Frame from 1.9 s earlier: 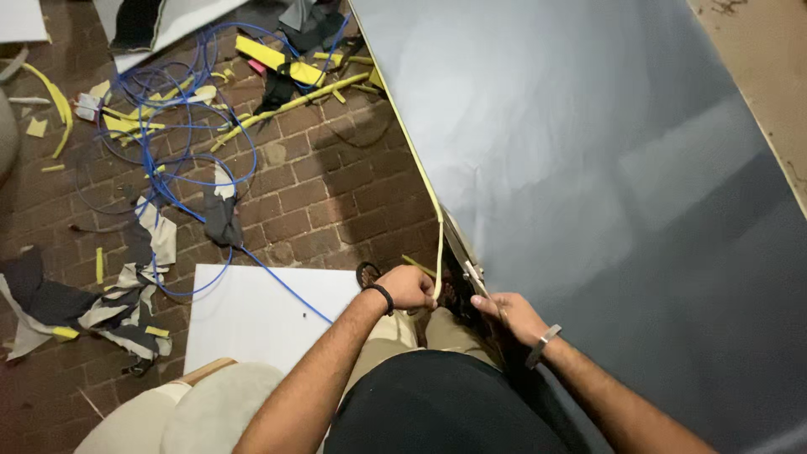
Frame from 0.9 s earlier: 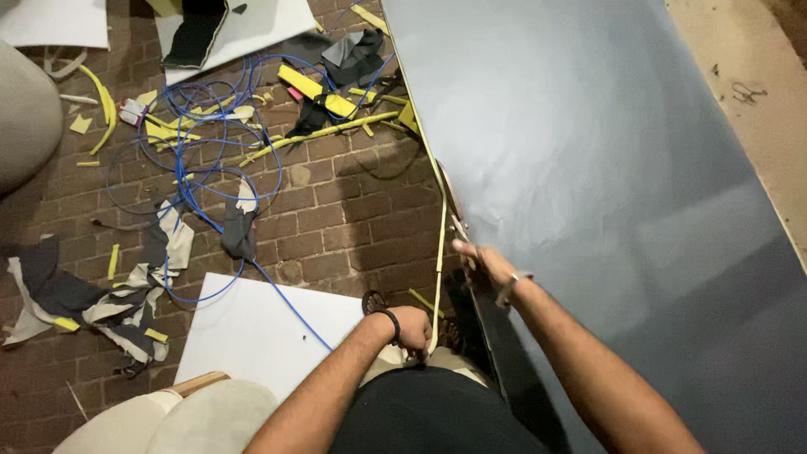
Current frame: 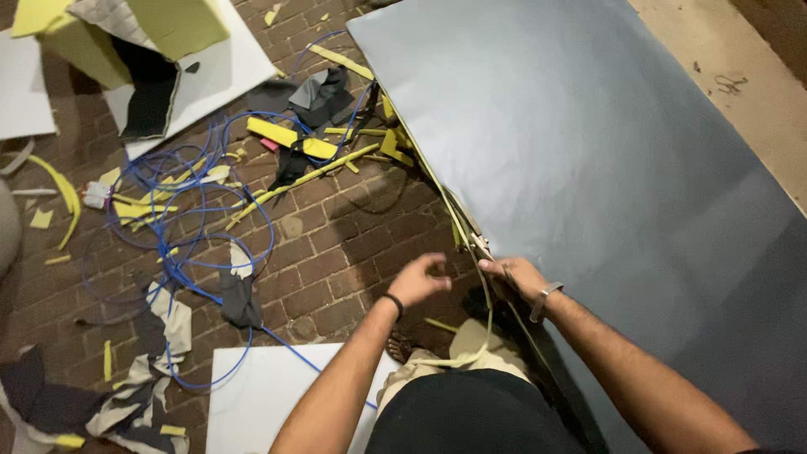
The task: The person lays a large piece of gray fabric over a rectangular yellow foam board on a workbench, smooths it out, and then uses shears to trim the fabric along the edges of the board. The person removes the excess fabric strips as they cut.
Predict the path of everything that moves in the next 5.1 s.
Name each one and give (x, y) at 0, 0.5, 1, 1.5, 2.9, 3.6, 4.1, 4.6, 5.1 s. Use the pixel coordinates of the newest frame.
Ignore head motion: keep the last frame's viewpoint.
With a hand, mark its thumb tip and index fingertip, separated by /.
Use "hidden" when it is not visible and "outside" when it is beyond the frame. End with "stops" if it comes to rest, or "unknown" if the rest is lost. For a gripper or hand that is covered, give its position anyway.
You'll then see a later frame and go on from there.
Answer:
large metal shears: (477, 240) (455, 228) (434, 211) (415, 191) (576, 253) outside outside outside outside
thin yellow foam strip: (487, 303) (440, 219) (414, 209) (391, 201) hidden hidden hidden hidden hidden
left hand: (445, 290)/(443, 262) (443, 231)/(445, 236) (417, 241)/(416, 246) (400, 246)/(401, 250) (463, 222)/(458, 190) (732, 451)/(746, 405) outside outside outside
right hand: (481, 263)/(488, 281) (459, 257)/(469, 274) (440, 237)/(450, 258) (414, 208)/(432, 229) (554, 280)/(559, 301) outside outside outside outside

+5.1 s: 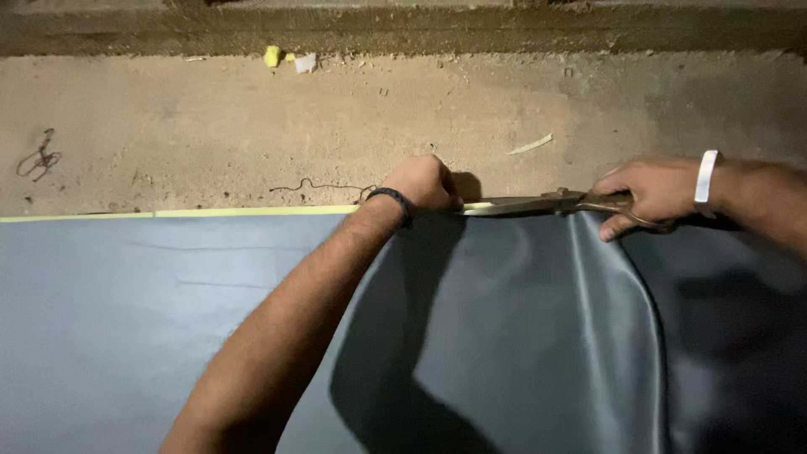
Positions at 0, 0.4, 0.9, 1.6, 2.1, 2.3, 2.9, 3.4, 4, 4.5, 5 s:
large metal shears: (564, 202) (559, 205) (526, 206) (539, 207) (526, 209) (484, 212) (448, 209) (426, 214) (399, 217) (359, 215) (307, 208)
left hand: (457, 208)/(447, 197) (389, 195)/(386, 186) (345, 223)/(335, 206) (397, 199)/(405, 190) (307, 221)/(283, 189) (309, 257)/(271, 215) (312, 260)/(275, 218) (310, 259)/(270, 220) (306, 257)/(270, 230) (299, 257)/(264, 230) (281, 260)/(255, 232)
right hand: (603, 244)/(598, 213) (594, 239)/(599, 217) (564, 241)/(568, 215) (574, 243)/(588, 222) (554, 247)/(558, 220) (523, 246)/(531, 221) (477, 244)/(492, 220) (448, 251)/(464, 225) (424, 248)/(454, 235) (378, 241)/(403, 230) (335, 235)/(371, 224)

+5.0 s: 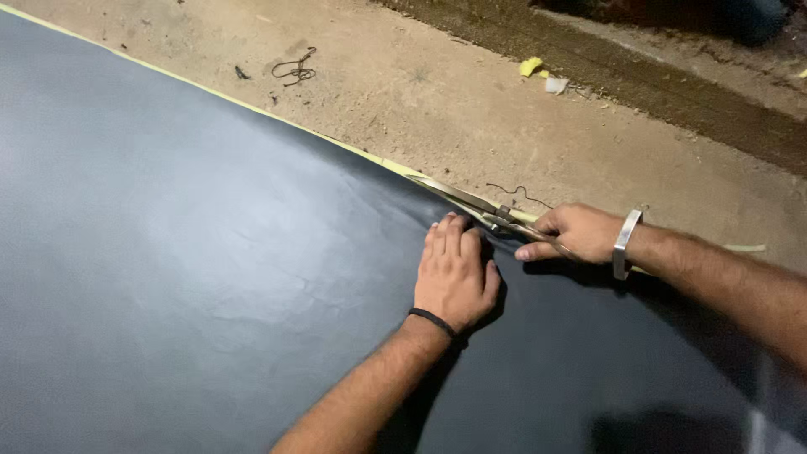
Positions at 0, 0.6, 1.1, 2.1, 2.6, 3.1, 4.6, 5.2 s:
large metal shears: (502, 219) (434, 200) (379, 178) (308, 146) (458, 204) (517, 346) (373, 294) (391, 282)
left hand: (491, 266)/(474, 229) (284, 202)/(258, 160) (285, 200)/(262, 156) (286, 209)/(268, 165) (297, 182)/(293, 136) (296, 172)/(285, 124) (236, 253)/(238, 202) (95, 400)/(83, 351)
right hand: (528, 257)/(559, 259) (450, 234)/(482, 239) (391, 214)/(427, 217) (310, 180)/(347, 178) (434, 243)/(459, 264) (490, 381)/(498, 411) (347, 327)/(368, 357) (368, 311)/(394, 332)

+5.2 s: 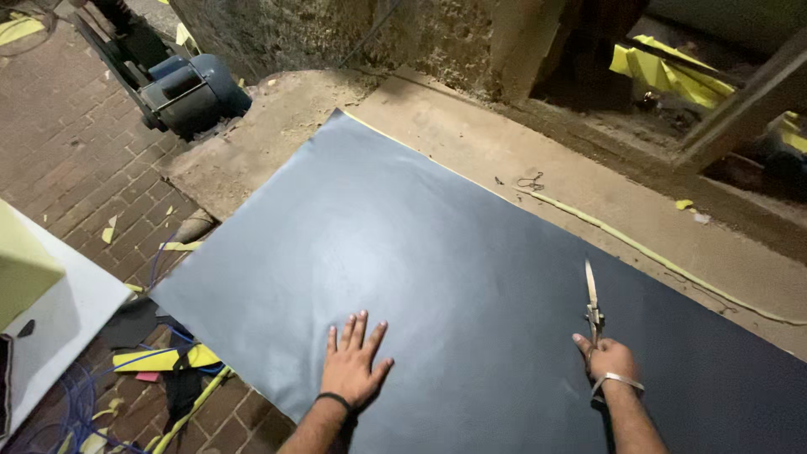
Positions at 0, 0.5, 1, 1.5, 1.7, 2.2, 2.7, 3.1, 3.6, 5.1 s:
large metal shears: (594, 315) (570, 333) (515, 352) (521, 355) (499, 387) outside (668, 294) (623, 258) (579, 241) (527, 230)
gray foam-backed fabric sheet: (467, 322) (467, 322) (486, 355) (512, 365) (558, 382) (573, 412) (534, 390) (514, 366) (505, 352) (487, 340)
left hand: (389, 357)/(381, 319) (319, 189)/(307, 166) (337, 135)/(331, 138) (286, 261)/(305, 241) (312, 340)/(345, 314) (246, 275)/(251, 284) (221, 223)/(229, 226) (224, 189)/(228, 202) (222, 190)/(228, 198) (231, 190)/(237, 200)
right hand: (571, 337)/(590, 361) (536, 344)/(537, 367) (482, 359)/(479, 377) (489, 363)/(490, 376) (473, 400)/(471, 415) outside (677, 365)/(721, 317) (633, 304)/(651, 269) (596, 281)/(616, 258) (535, 267)/(556, 247)

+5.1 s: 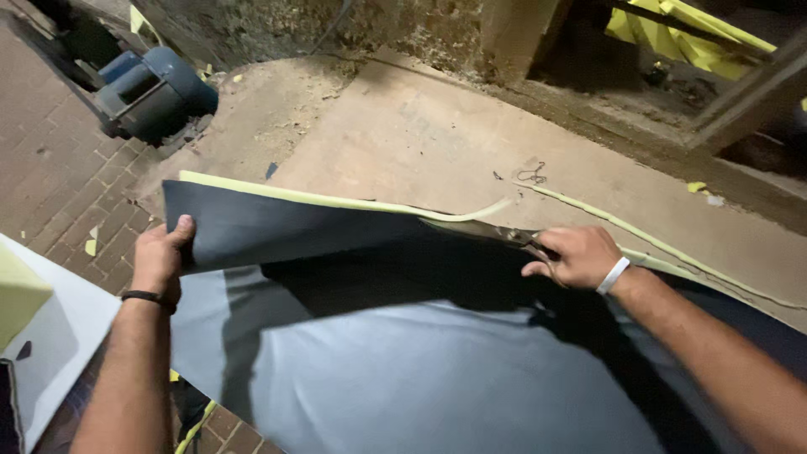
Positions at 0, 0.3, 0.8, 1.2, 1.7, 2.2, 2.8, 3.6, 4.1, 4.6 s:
large metal shears: (514, 237) (494, 228) (461, 229) (430, 233) (386, 242) (335, 247) (283, 243) (274, 234) (439, 290) (502, 389)
gray foam-backed fabric sheet: (479, 334) (475, 329) (467, 324) (459, 336) (446, 345) (437, 345) (421, 341) (436, 340) (455, 335) (455, 335)
left hand: (189, 217)/(198, 226) (192, 222)/(205, 228) (193, 226)/(207, 231) (194, 226)/(209, 229) (201, 225)/(212, 234) (207, 226)/(217, 231) (208, 223)/(216, 215) (226, 210)/(231, 201) (323, 207)/(322, 179) (345, 181)/(339, 152)
right hand: (525, 277)/(545, 253) (512, 276)/(534, 248) (478, 275)/(501, 244) (453, 280)/(471, 245) (410, 291)/(434, 255) (359, 296)/(385, 261) (300, 293)/(335, 266) (284, 281)/(318, 267) (420, 316)/(430, 335) (475, 406)/(477, 436)

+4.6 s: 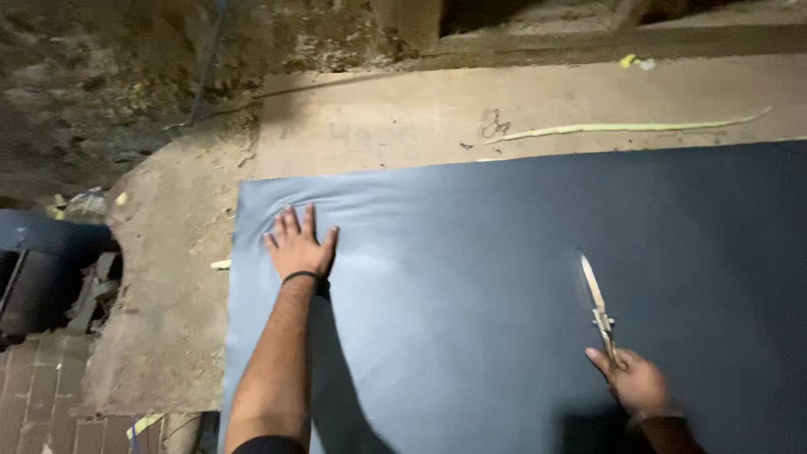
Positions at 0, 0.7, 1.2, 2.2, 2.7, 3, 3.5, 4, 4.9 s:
large metal shears: (603, 323) (591, 304) (601, 305) (599, 327) stops
gray foam-backed fabric sheet: (517, 303) (517, 303) (500, 298) (536, 334) (509, 335) (522, 302) stops
curved yellow foam strip: (221, 265) (221, 265) (221, 265) (287, 271) (28, 302) (64, 316) (64, 316) hidden hidden
left hand: (337, 231)/(308, 205) (452, 354)/(425, 317) (254, 353)/(211, 345) (271, 277)/(276, 268) (117, 293)/(102, 278) (247, 350)/(242, 322) (328, 329)/(314, 292) (439, 380)/(410, 337) outside
right hand: (587, 351)/(605, 375) (579, 341)/(599, 362) (582, 352)/(599, 333) (390, 401)/(407, 392) (276, 441)/(287, 390) (348, 416)/(362, 388) outside/(505, 429) outside outside

